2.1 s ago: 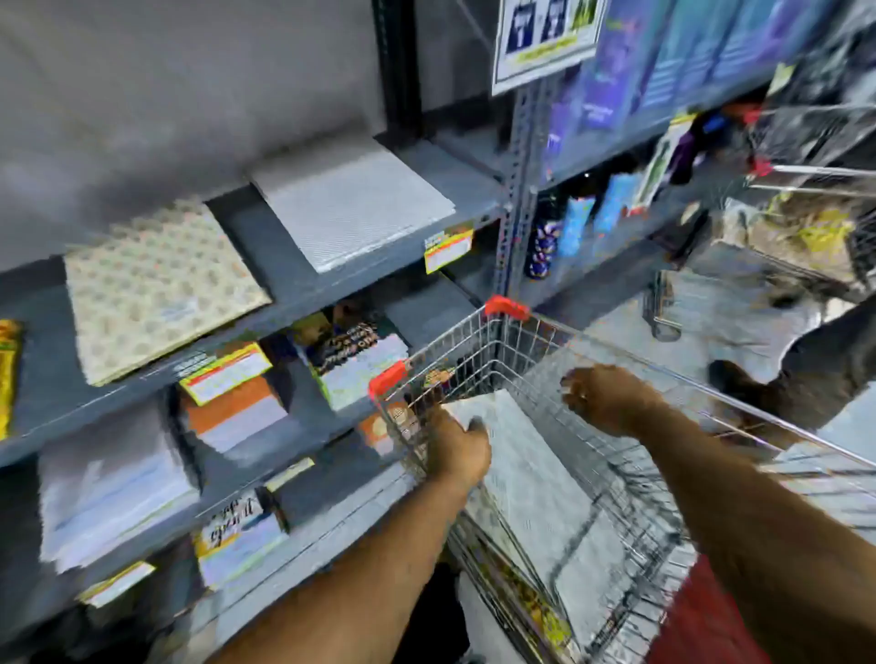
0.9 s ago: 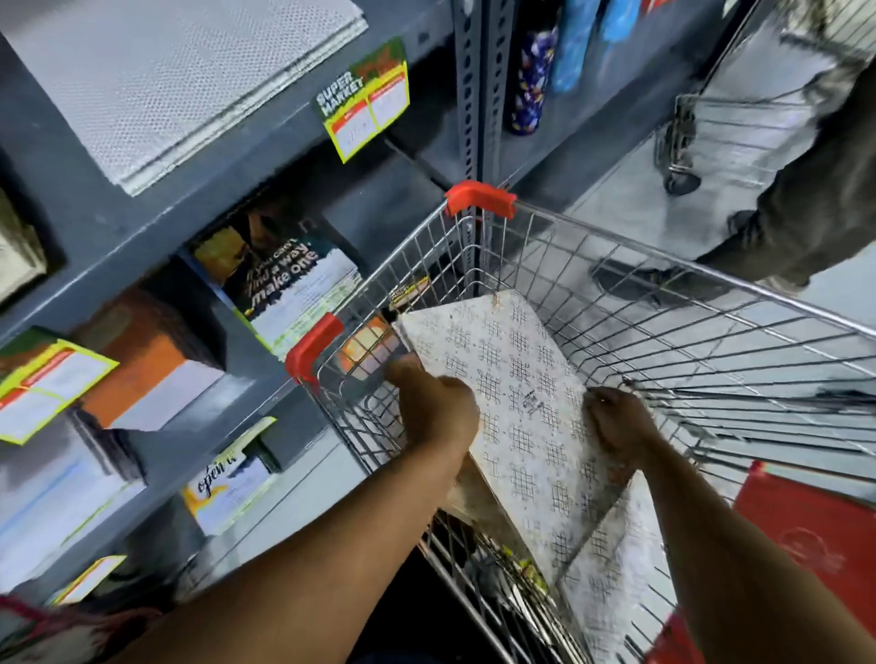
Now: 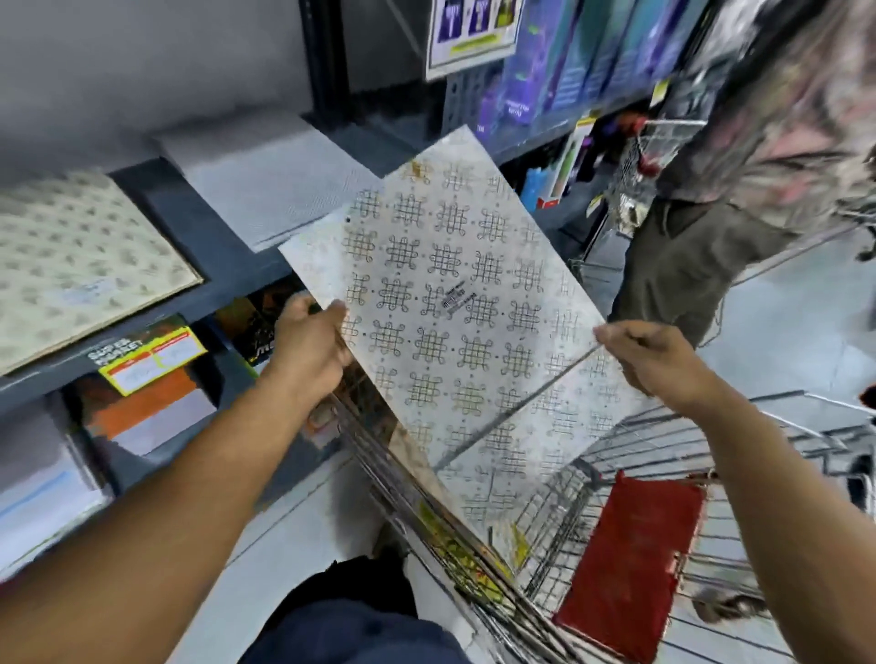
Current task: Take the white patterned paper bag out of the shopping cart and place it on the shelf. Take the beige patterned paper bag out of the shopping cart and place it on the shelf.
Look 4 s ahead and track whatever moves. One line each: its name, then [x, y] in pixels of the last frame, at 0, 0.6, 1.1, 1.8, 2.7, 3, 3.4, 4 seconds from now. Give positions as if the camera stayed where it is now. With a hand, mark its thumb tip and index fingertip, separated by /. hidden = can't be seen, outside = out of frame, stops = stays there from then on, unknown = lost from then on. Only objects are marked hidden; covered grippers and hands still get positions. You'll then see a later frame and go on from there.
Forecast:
white patterned paper bag: [458, 322] [369, 278] [283, 196] [275, 181] stops
beige patterned paper bag: [413, 463] [413, 463] [413, 463] [413, 463] [457, 436] [460, 425] [490, 366] [494, 302]
left hand: [345, 305]/[343, 296] [247, 225]/[251, 220] [201, 161]/[202, 157] [184, 136]/[159, 136] [399, 432]/[394, 413] [408, 420]/[400, 405] [402, 345]/[405, 335] [382, 238]/[381, 242]
right hand: [602, 325]/[609, 359] [493, 260]/[493, 265] [378, 169]/[384, 181] [388, 163]/[400, 160] [492, 445]/[484, 428] [497, 431]/[492, 432] [535, 377]/[529, 379] [557, 299]/[556, 315]

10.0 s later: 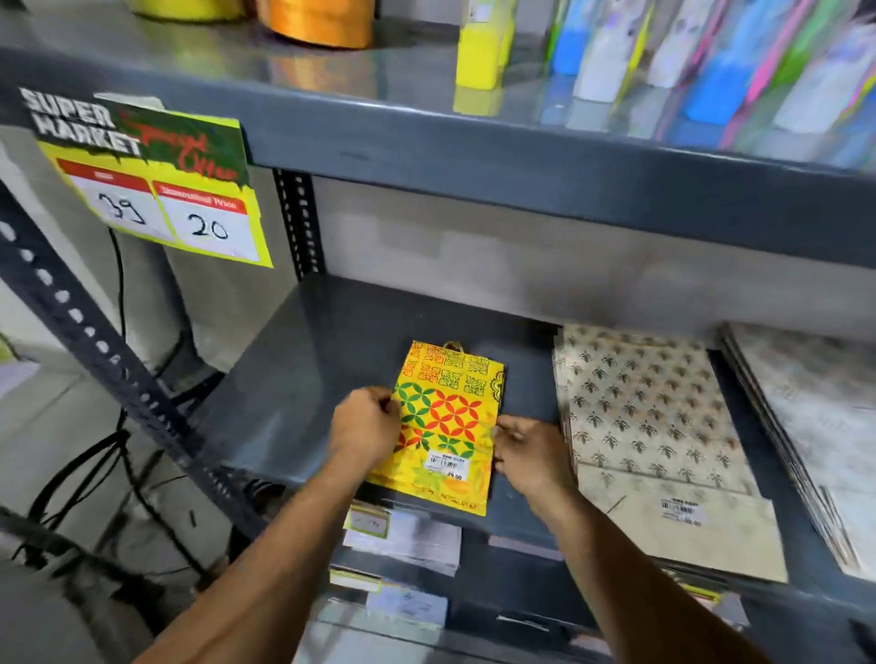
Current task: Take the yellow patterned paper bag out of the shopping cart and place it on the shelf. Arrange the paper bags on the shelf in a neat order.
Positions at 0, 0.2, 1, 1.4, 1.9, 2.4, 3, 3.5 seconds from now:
white patterned paper bag: [824, 431] [824, 431] [824, 431] [824, 431] [824, 431] [824, 431] [864, 456] [873, 455]
left hand: [399, 399]/[398, 408] [432, 475]/[394, 424] [415, 490]/[394, 480] [422, 500]/[393, 473] [666, 569]/[589, 467] [648, 569]/[577, 472] outside/[826, 534] outside/[849, 504]
right hand: [490, 427]/[492, 422] [452, 496]/[484, 466] [483, 502]/[495, 491] [485, 506]/[497, 487] [741, 589]/[748, 533] [739, 584]/[766, 549] outside outside

